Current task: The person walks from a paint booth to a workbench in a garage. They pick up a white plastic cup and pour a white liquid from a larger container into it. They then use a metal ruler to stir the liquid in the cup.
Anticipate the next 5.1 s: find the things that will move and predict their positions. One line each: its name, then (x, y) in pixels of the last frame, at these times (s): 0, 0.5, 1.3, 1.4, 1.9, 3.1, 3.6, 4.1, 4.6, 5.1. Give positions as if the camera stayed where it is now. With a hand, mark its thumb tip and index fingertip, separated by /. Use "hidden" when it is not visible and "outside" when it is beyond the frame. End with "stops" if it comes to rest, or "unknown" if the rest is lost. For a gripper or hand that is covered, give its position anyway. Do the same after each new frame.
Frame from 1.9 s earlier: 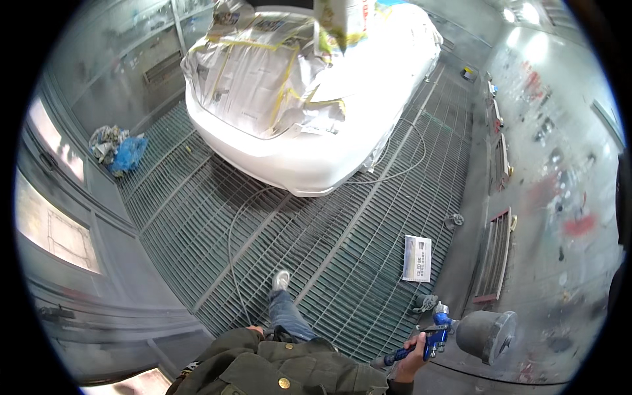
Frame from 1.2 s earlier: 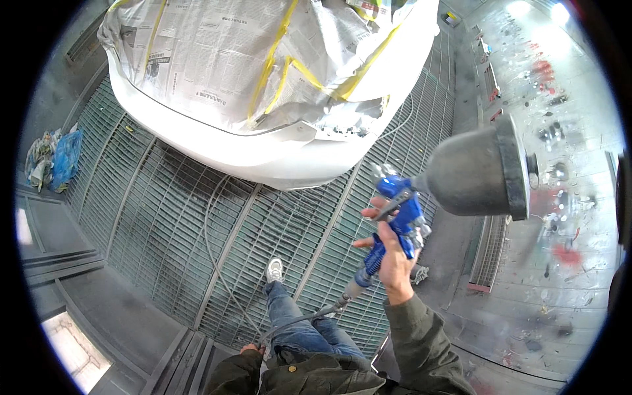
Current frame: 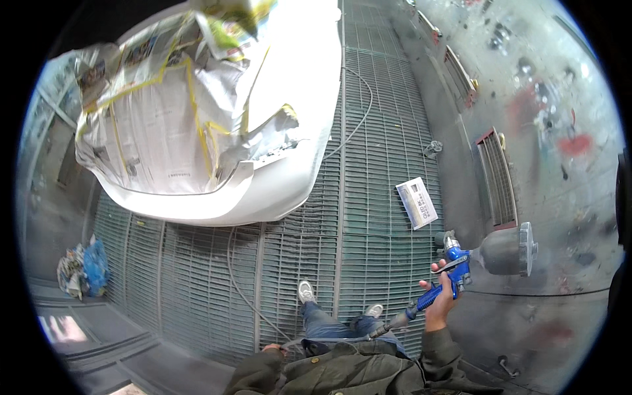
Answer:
blue spray gun with grey cup: (472, 258) (502, 283) (504, 288) (504, 289) (502, 287) (507, 269) stops
grey air hose: (234, 284) (260, 281) (325, 308) (325, 308) (304, 297) (388, 320) (381, 330) (364, 337) (373, 341) (367, 335)
left hand: (287, 350)/(281, 352) (326, 342)/(320, 338) (408, 337)/(407, 329) (409, 335)/(407, 329) (408, 322)/(401, 321) (449, 327)/(443, 324) (456, 324)/(450, 321) (453, 324)/(444, 324) (462, 325)/(453, 325) (460, 324)/(452, 324)
right hand: (445, 273)/(449, 260) (484, 292)/(486, 281) (488, 302)/(491, 286) (488, 302)/(492, 287) (482, 301)/(491, 284) (499, 290)/(500, 278) stops

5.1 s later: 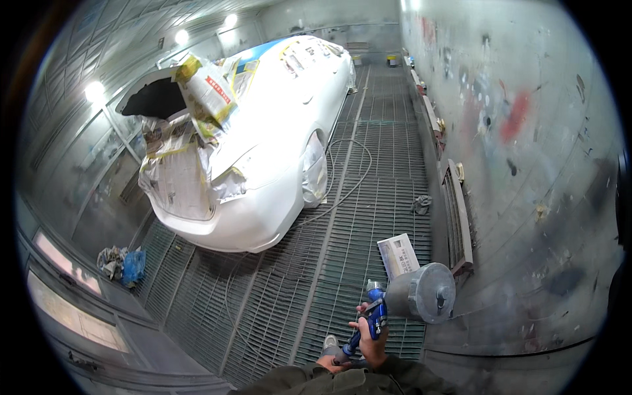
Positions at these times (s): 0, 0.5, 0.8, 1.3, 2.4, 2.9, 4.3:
blue spray gun with grey cup: (393, 299) (387, 296) (385, 295) (393, 296) (355, 295) (371, 268) (405, 208)
grey air hose: (228, 308) (226, 308) (228, 307) (225, 334) (204, 325) (192, 309) (180, 288)
left hand: (350, 365)/(349, 365) (345, 362)/(343, 362) (344, 359)/(343, 359) (351, 364)/(349, 363) (316, 354)/(316, 354) (310, 335)/(308, 334) (274, 333)/(283, 321)
right hand: (360, 321)/(366, 305) (354, 320)/(361, 305) (353, 320)/(361, 304) (360, 318)/(366, 302) (323, 308)/(335, 292) (346, 280)/(342, 285) (336, 259)/(342, 300)

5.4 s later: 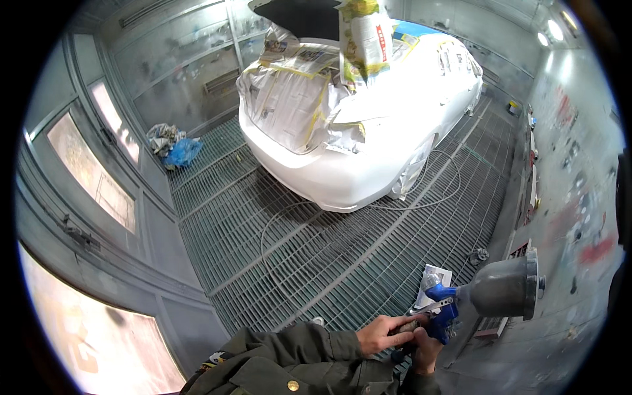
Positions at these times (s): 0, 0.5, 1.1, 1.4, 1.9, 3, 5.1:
blue spray gun with grey cup: (464, 295) (523, 298) (495, 310) (482, 305) (477, 324) (463, 387) outside
grey air hose: (264, 258) (265, 255) (284, 255) (296, 252) (289, 243) (314, 246) (278, 268)
left hand: (414, 336)/(424, 316) (324, 333)/(320, 331) (336, 341)/(329, 339) (371, 341)/(363, 340) (346, 327)/(339, 327) (321, 305)/(318, 306) outside
right hand: (413, 329)/(414, 321) (482, 319)/(481, 310) (452, 332)/(457, 325) (455, 324)/(451, 327) (450, 337)/(451, 340) (436, 391)/outside outside

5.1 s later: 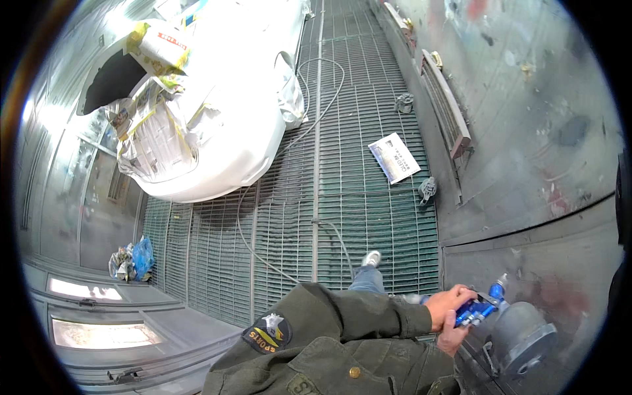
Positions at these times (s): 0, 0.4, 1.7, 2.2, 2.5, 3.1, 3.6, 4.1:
blue spray gun with grey cup: (497, 318) (408, 264) (389, 276) (410, 299) (400, 292) (420, 279) (408, 278) (408, 279)
left hand: (456, 320)/(471, 295) (403, 284)/(409, 279) (394, 294)/(394, 288) (383, 301)/(391, 290) (366, 292)/(372, 283) (390, 295)/(389, 287) (384, 286)/(388, 276) (384, 291)/(387, 281)
right hand: (448, 312)/(464, 299) (466, 335)/(482, 322) (484, 365)/(487, 360) (497, 355)/(497, 353) (496, 356)/(496, 354) (510, 348)/(510, 345) (509, 336)/(508, 334) (503, 344)/(502, 343)

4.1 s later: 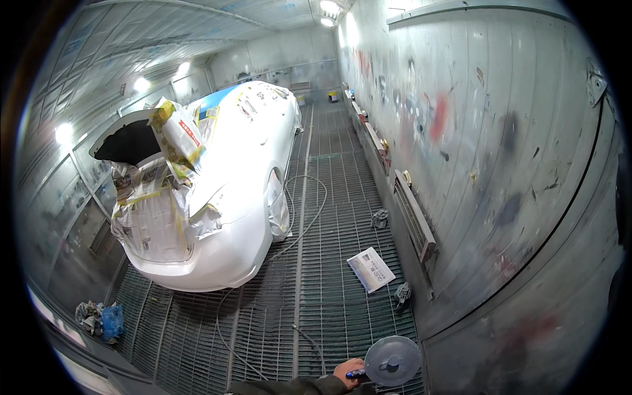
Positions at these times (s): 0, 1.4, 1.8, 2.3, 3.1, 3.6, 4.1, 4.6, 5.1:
blue spray gun with grey cup: (387, 362) (381, 357) outside outside outside outside outside outside outside
grey metal booth door with lever handle: (533, 326) (533, 326) (533, 326) (533, 326) (533, 326) (533, 326) (533, 326) (559, 365) (561, 356)
left hand: (365, 374)/(368, 366) (404, 378)/(412, 373) outside outside outside outside outside outside outside

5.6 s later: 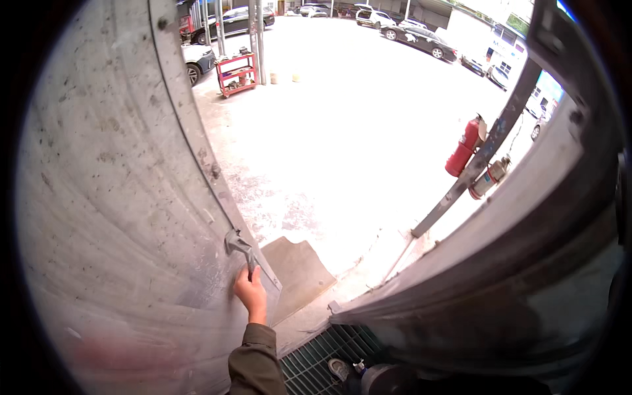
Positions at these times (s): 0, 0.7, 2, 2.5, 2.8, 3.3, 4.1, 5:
blue spray gun with grey cup: (380, 378) (412, 316) (299, 193) (208, 182) (175, 177) (110, 155) (93, 141) (52, 179)
grey metal booth door with lever handle: (123, 227) (114, 284) hidden hidden hidden hidden (99, 63) hidden
left hand: (259, 268)/(254, 266) (233, 270)/(229, 275) (232, 313)/(234, 328) (164, 215)/(160, 226) (139, 201)/(135, 210) (107, 197)/(104, 202) (88, 127)/(81, 129) (50, 168)/(47, 168)
right hand: (388, 344)/(389, 336) (401, 303)/(398, 299) (299, 197)/(295, 197) (213, 176)/(215, 177) (182, 171)/(183, 175) (124, 152)/(119, 151) (104, 149)/(102, 154) (61, 181)/(60, 185)

